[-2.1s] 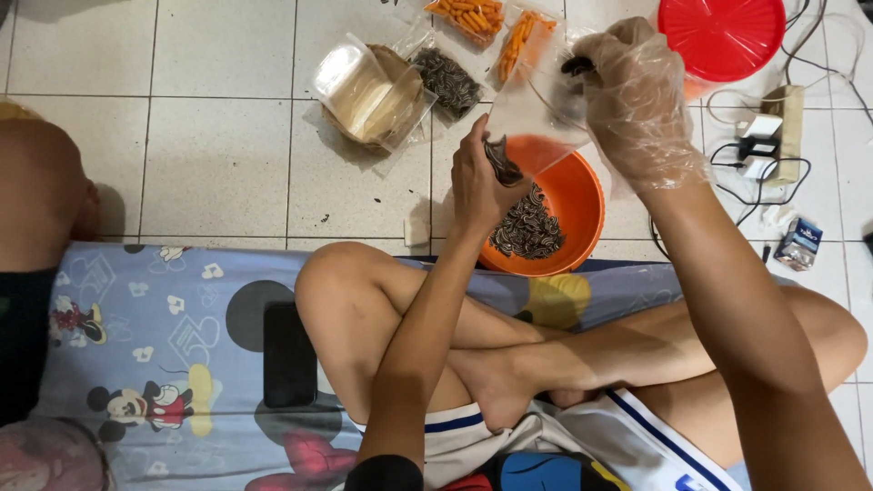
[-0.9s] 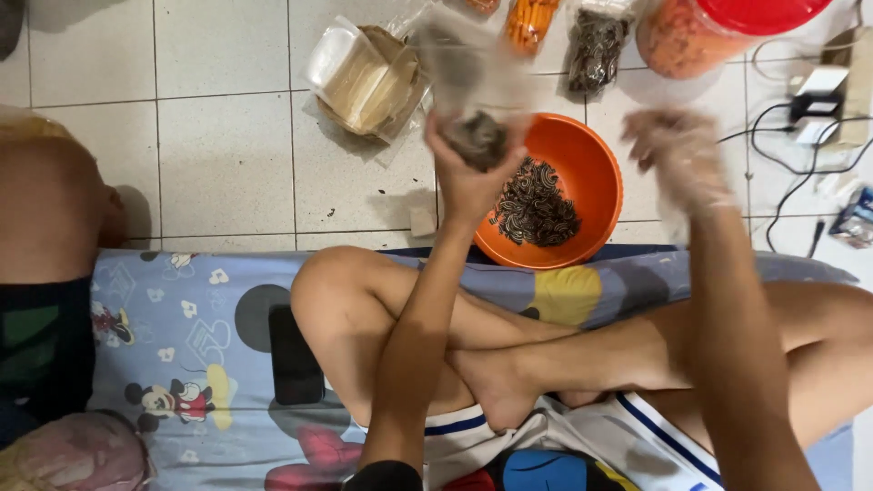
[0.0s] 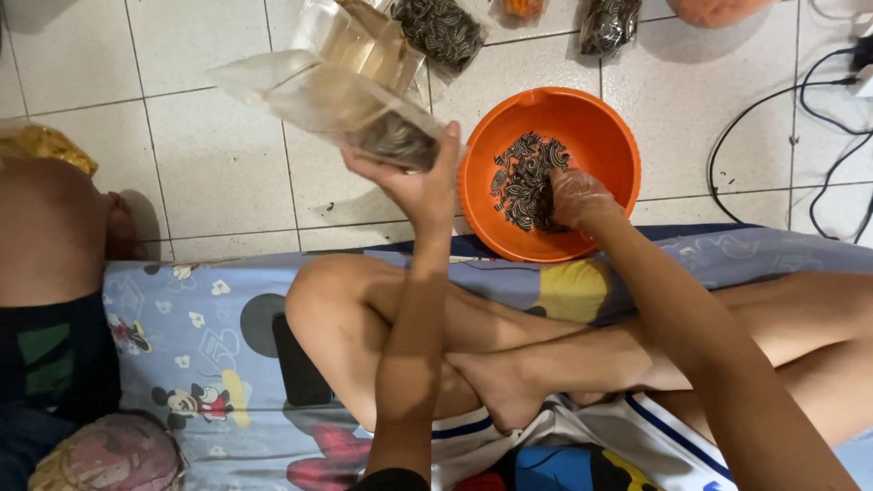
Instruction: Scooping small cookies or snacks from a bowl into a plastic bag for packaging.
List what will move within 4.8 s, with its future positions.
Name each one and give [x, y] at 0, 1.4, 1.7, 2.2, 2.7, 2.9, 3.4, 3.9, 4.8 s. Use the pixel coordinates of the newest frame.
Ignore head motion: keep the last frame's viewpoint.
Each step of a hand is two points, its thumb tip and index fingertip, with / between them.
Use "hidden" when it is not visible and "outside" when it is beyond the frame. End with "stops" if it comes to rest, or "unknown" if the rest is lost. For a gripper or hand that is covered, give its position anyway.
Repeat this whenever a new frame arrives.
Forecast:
clear plastic bag of dark swirl cookies: [352, 112] [391, 117] [390, 117] [401, 113] [437, 97] [490, 92] [563, 162] [571, 171] [430, 130]
handful of dark swirl cookies: hidden hidden hidden hidden [509, 196] [585, 149] [679, 169] [660, 191] hidden
left hand: [463, 122]/[347, 127] [445, 140]/[362, 127] [444, 143]/[359, 128] [455, 149]/[369, 128] [481, 147]/[394, 117] [508, 156]/[428, 106] [557, 205]/[506, 134] [564, 210]/[516, 146] [519, 168]/[418, 138]
right hand: [548, 213]/[559, 182] [546, 160]/[552, 157] [486, 182]/[483, 172] [471, 213]/[473, 199] [505, 213]/[509, 207] [572, 167]/[574, 155] [678, 183]/[667, 171] [671, 191]/[656, 179] [606, 179]/[600, 163]

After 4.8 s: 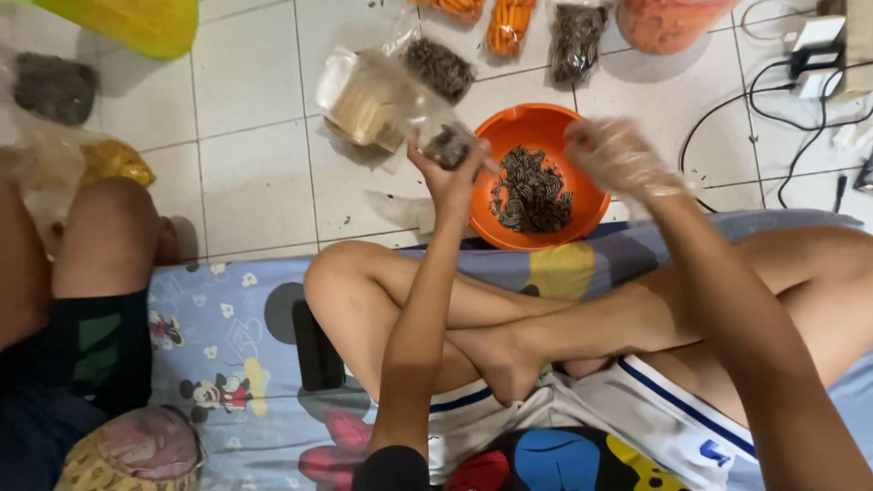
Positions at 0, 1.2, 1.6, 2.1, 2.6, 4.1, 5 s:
clear plastic bag of dark swirl cookies: [423, 120] [466, 101] [463, 103] [510, 104] [536, 130] [412, 104] [426, 103]
left hand: [495, 145]/[415, 131] [496, 131]/[424, 101] [492, 134]/[422, 103] [519, 152]/[466, 100] [530, 164]/[488, 111] [454, 117]/[384, 118] [463, 123]/[396, 111]
right hand: [569, 153]/[564, 143] [514, 201]/[518, 194] [506, 204]/[512, 216] [631, 77]/[644, 71] [661, 137]/[607, 111] [560, 207]/[553, 217] [539, 214]/[536, 219]

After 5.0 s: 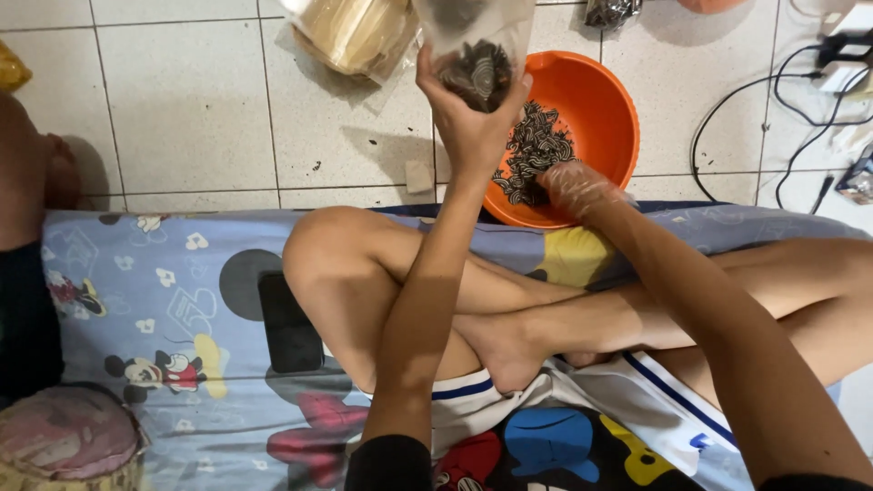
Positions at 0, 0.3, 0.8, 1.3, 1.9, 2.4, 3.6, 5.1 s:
clear plastic bag of dark swirl cookies: [476, 44] [493, 46] [585, 97] [588, 108] [594, 101] [492, 37] [495, 49] [502, 52]
handful of dark swirl cookies: hidden [556, 173] [746, 80] [707, 74] [688, 84] hidden hidden hidden
left hand: [525, 82]/[429, 47] [531, 89]/[442, 45] [552, 155]/[523, 71] [559, 156]/[534, 74] [566, 140]/[544, 60] [555, 98]/[460, 48] [532, 84]/[443, 37] [534, 80]/[451, 36]
right hand: [556, 190]/[549, 194] [566, 180]/[555, 183] [741, 85]/[761, 66] [694, 92]/[706, 64] [702, 86]/[698, 65] [620, 105]/[613, 105] [544, 173]/[557, 149] [540, 164]/[541, 175]

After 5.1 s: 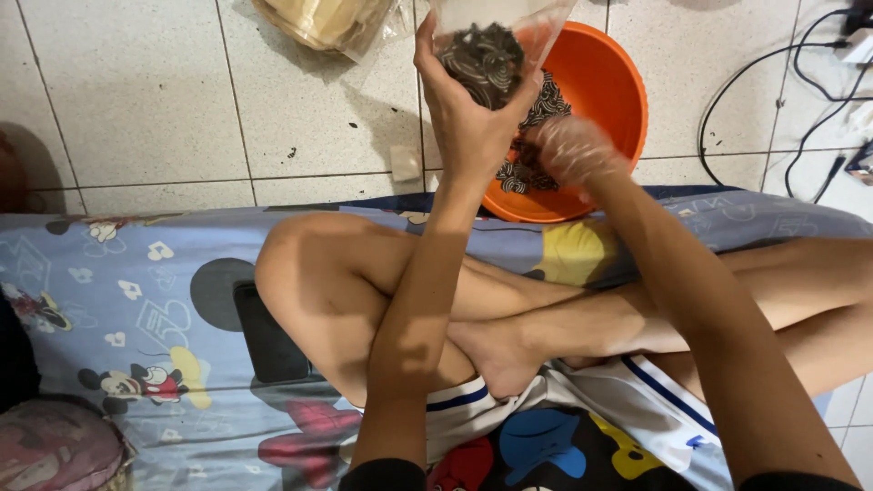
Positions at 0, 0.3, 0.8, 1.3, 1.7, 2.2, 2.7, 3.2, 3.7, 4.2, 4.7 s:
clear plastic bag of dark swirl cookies: [494, 38] [494, 40] [494, 43] [493, 37] [484, 36] [480, 36] [475, 38] [474, 44] [482, 41] [532, 32] [597, 48]
handful of dark swirl cookies: hidden hidden hidden hidden hidden hidden hidden hidden hidden [556, 145] [851, 15]
left hand: [531, 72]/[432, 19] [535, 73]/[430, 19] [532, 75]/[432, 23] [533, 77]/[429, 24] [524, 81]/[420, 27] [517, 88]/[414, 33] [514, 86]/[410, 33] [514, 79]/[413, 32] [520, 81]/[416, 29] [531, 90]/[447, 20] [556, 120]/[516, 26]
right hand: [535, 152]/[536, 165] [548, 146]/[542, 138] [526, 169]/[513, 168] [509, 183]/[495, 176] [511, 131]/[514, 126] [498, 168]/[500, 164] [534, 130]/[530, 139] [544, 144]/[538, 142] [481, 177]/[483, 176] [549, 156]/[549, 153] outside

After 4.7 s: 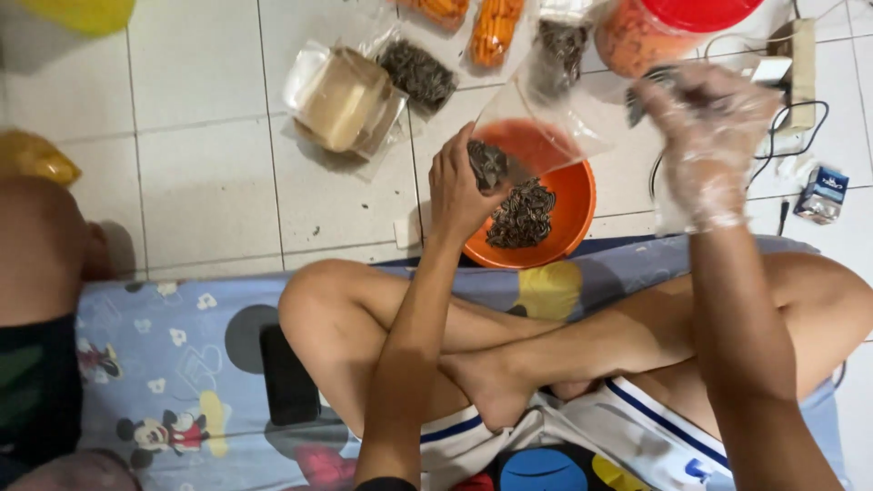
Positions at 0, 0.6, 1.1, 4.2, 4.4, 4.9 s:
clear plastic bag of dark swirl cookies: [529, 134] [532, 157] [535, 165] [467, 125] stops
handful of dark swirl cookies: [649, 93] [609, 127] [590, 145] hidden hidden hidden
left hand: [513, 184]/[470, 125] [527, 191]/[486, 136] [530, 195]/[491, 142] [493, 156]/[415, 122] stops
right hand: [644, 81]/[658, 87] [600, 101]/[594, 125] [578, 159]/[592, 153] [505, 224]/[509, 237] [523, 217]/[526, 224] [545, 206]/[543, 215]

